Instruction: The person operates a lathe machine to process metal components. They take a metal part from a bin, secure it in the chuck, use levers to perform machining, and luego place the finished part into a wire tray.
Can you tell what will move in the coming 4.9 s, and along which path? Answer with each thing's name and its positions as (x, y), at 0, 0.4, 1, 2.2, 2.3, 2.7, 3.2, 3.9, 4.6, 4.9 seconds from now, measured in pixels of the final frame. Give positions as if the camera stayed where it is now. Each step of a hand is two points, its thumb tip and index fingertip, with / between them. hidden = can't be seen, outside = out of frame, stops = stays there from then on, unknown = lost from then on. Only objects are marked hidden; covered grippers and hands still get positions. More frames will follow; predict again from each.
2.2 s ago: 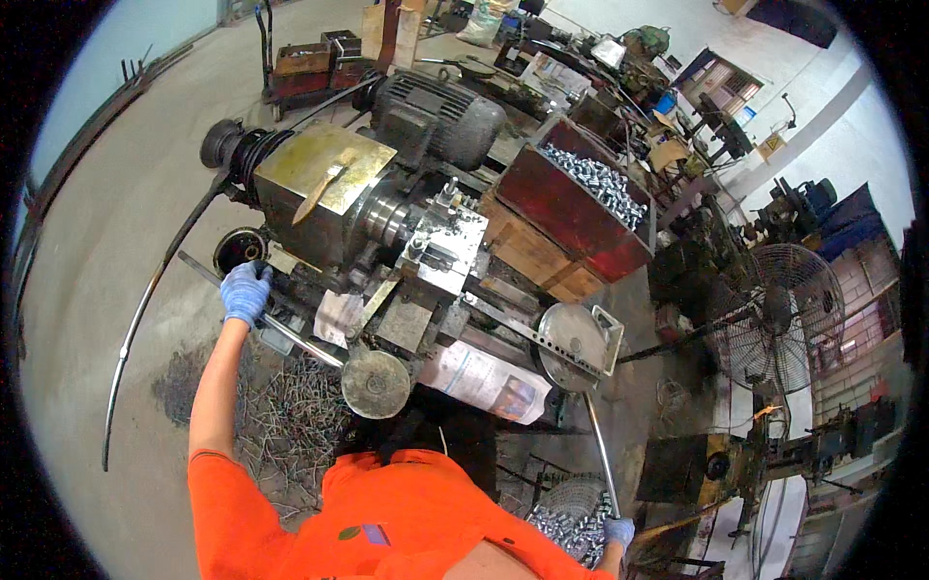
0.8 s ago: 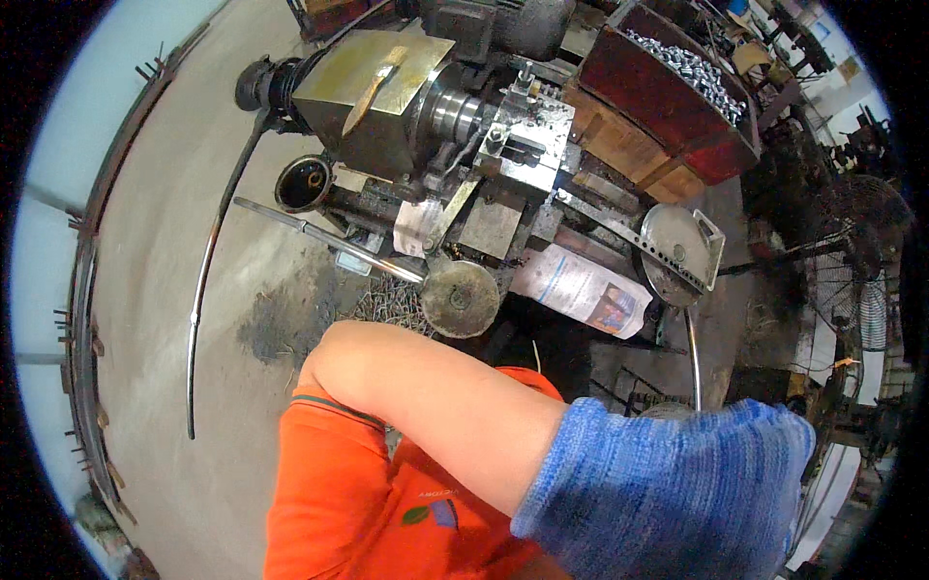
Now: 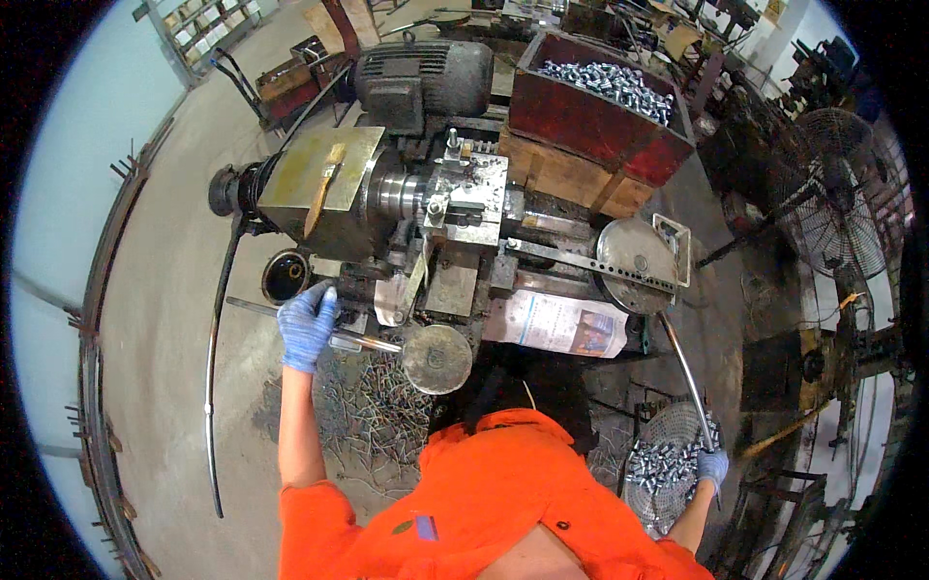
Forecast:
long chuck clamp lever: (213, 348) (213, 348) (213, 348) (213, 348) (213, 348) (213, 348) (213, 348) (213, 348) (209, 358) (235, 324)
carriage feed lever: (688, 380) (691, 388) (688, 390) (685, 390) (683, 386) (717, 330) (723, 282) stops
small metal part: hidden hidden hidden hidden hidden hidden (421, 216) (421, 216) (401, 219) (405, 210)
left hand: (334, 293)/(329, 284) (333, 289)/(328, 290) (329, 290)/(325, 290) (327, 290)/(323, 288) (328, 290)/(324, 288) (332, 295)/(324, 300) (278, 335)/(280, 335) (336, 351)/(332, 351) (207, 373)/(207, 386) (251, 373)/(240, 387)
right hand: (702, 454)/(715, 455) (699, 456)/(715, 457) (697, 457)/(709, 458) (691, 458)/(703, 456) (687, 437)/(702, 431) (722, 339)/(730, 333) (672, 331)/(694, 317) (652, 350)/(665, 351) (376, 238)/(402, 225) (386, 231)/(410, 220)

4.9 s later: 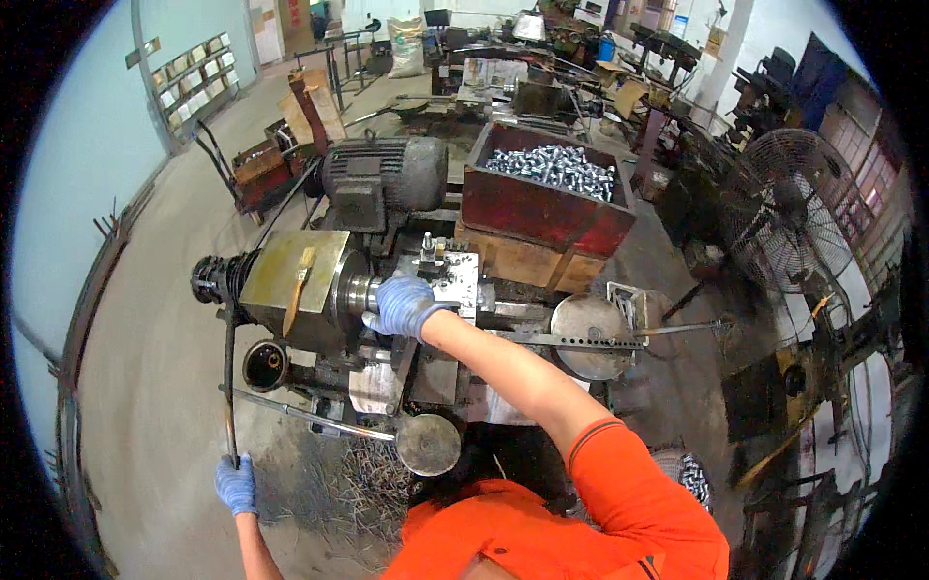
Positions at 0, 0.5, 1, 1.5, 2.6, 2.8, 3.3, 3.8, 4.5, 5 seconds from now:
long chuck clamp lever: (228, 406) (226, 394) (221, 374) hidden (219, 448) (219, 448) (219, 448) (219, 448) (201, 465) (157, 431)
small metal part: (380, 294) (499, 206) hidden hidden hidden hidden hidden hidden hidden hidden
small metal part: hidden hidden hidden hidden (483, 378) (449, 378) (414, 377) (393, 283) (391, 276) (386, 280)
left hand: (246, 453)/(235, 466) (240, 436)/(240, 439) (229, 423)/(226, 420) (237, 389)/(240, 398) (441, 374)/(457, 387) (436, 372)/(459, 382) (414, 377)/(414, 377) (217, 453)/(214, 453) (243, 483)/(239, 493) (178, 450)/(174, 448)
right hand: (369, 319)/(389, 306) (485, 211)/(507, 216) (668, 220)/(675, 217) (671, 468)/(677, 482) (486, 406)/(483, 396) (449, 412)/(448, 396) (417, 407)/(412, 385) (377, 304)/(405, 294) (372, 303)/(393, 284) (366, 304)/(393, 293)

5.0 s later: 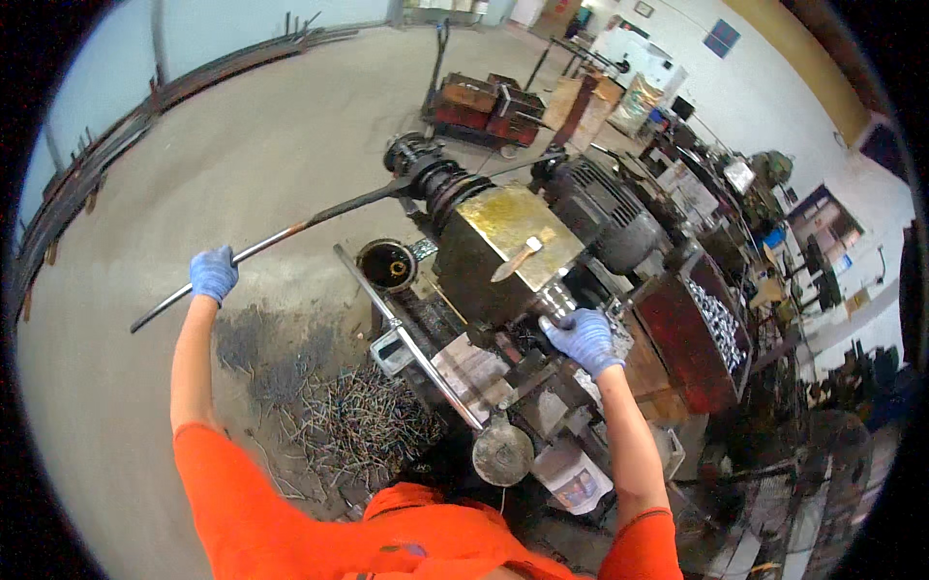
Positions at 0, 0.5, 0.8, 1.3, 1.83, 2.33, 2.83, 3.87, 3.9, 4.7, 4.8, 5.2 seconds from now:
wooden-handled brush: (523, 255) (523, 255) (523, 255) (523, 255) (548, 338) (544, 338) (515, 249) (499, 240) stops
long chuck clamp lever: (269, 242) (275, 270) stops
carriage feed lever: (694, 506) (694, 506) (683, 507) (674, 508) (644, 552) (636, 561) (620, 569) (610, 564) stops
cross-slide lever with round hub: (404, 341) (404, 341) (404, 341) (404, 341) (404, 341) (404, 341) (404, 341) (385, 334) (387, 336) (383, 330) stops
left hand: (232, 260)/(229, 255) (379, 356)/(373, 344) (366, 337)/(359, 327) (480, 268)/(464, 225) (549, 356)/(551, 336) (545, 356)/(546, 339) (511, 273)/(516, 251) (375, 287)/(365, 311) (374, 288)/(363, 312) (373, 282)/(366, 300) stops
right hand: (542, 322)/(561, 330) (641, 432)/(649, 434) (674, 491)/(683, 490) (664, 510)/(680, 507) (635, 544)/(645, 549) (629, 549)/(638, 556) outside outside outside outside stops

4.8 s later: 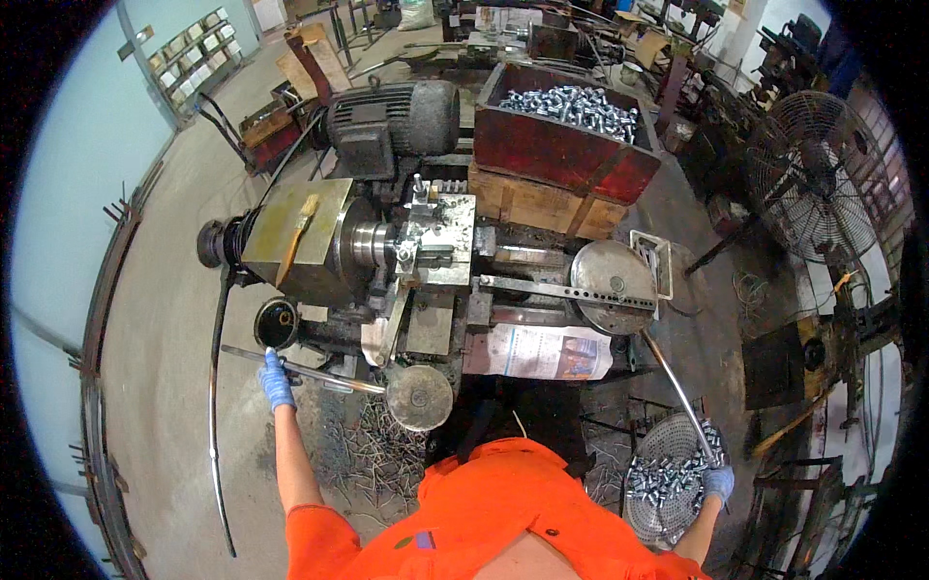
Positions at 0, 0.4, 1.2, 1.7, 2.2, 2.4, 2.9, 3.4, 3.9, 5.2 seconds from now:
carriage feed lever: (682, 397) (680, 397) (680, 400) (679, 400) (677, 402) (677, 401) (695, 375) (704, 292) stops
left hand: (268, 346)/(282, 359) (268, 346)/(283, 360) (265, 346)/(283, 358) (267, 346)/(283, 358) (266, 347)/(284, 358) (266, 347)/(285, 359) (268, 350)/(285, 363) (271, 369)/(283, 373) (296, 387)/(297, 388) (328, 375)/(323, 377)
right hand: (710, 469)/(720, 471) (710, 471)/(718, 475) (704, 473)/(713, 478) (702, 475)/(712, 476) (697, 471)/(711, 470) (695, 477)/(710, 478) (706, 376)/(716, 383) (682, 318)/(695, 312) (424, 353)/(430, 350) (395, 395)/(397, 362)

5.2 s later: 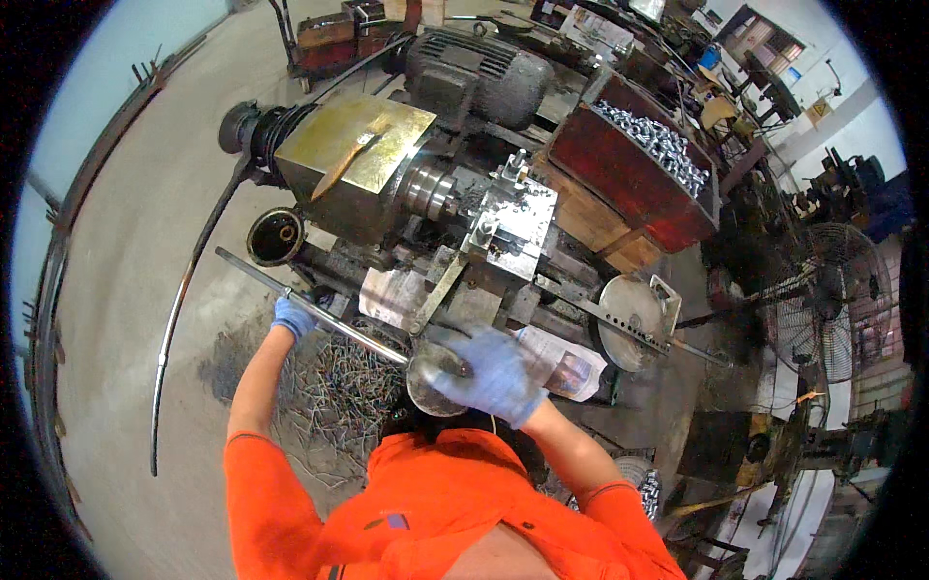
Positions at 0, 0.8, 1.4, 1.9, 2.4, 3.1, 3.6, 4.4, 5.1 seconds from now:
wooden-handled brush: (350, 157) (350, 157) (350, 157) (350, 157) (350, 157) (350, 157) (358, 176) (438, 225) (359, 155)
long chuck clamp lever: (177, 304) (177, 304) (177, 304) (177, 304) (221, 308) (207, 340) stops
left hand: (314, 308)/(308, 307) (333, 308)/(322, 306) (328, 321)/(320, 320) (166, 284)/(157, 280) (228, 345)/(213, 344) (316, 193)/(288, 155) (352, 185)/(348, 171) (437, 238)/(430, 226) (320, 194)/(308, 160)
right hand: (429, 371)/(437, 335) (534, 390)/(539, 380) (573, 381)/(578, 374) (447, 220)/(466, 209) (426, 216)/(457, 211) (658, 200)/(679, 179) (608, 357)/(615, 350) (611, 373)/(615, 371) (653, 427)/(656, 431)

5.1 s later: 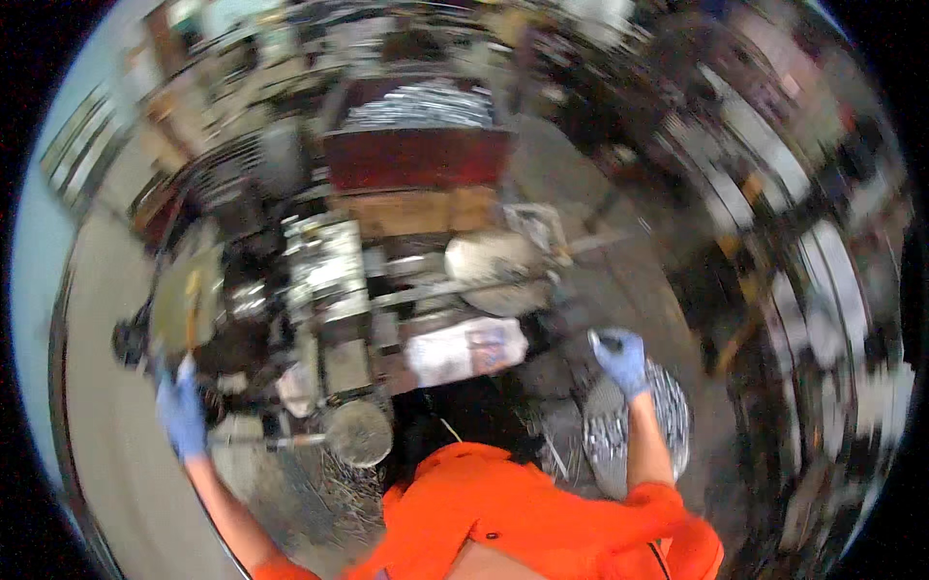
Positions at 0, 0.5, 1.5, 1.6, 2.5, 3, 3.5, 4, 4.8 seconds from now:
long chuck clamp lever: (203, 515) (203, 515) (203, 515) (203, 515) (203, 515) (203, 515) (203, 515) (206, 493) (183, 481)
small metal part: hidden hidden (626, 397) (621, 393) (449, 396) (448, 416) (386, 412) (285, 294) (278, 296)
left hand: (185, 363)/(165, 344) (268, 397)/(267, 399) (252, 403)/(253, 411) (251, 400)/(251, 404) (431, 398)/(455, 392) (442, 408)/(436, 415) (361, 439)/(356, 419) (223, 517)/(214, 518) (200, 524)/(197, 522)
right hand: (591, 337)/(600, 337) (626, 405)/(636, 409) (618, 393)/(624, 392) (612, 391)/(618, 386) (462, 429)/(454, 416) (445, 451)/(447, 435) (400, 439)/(396, 425) (278, 314)/(297, 290) (268, 329)/(289, 306)

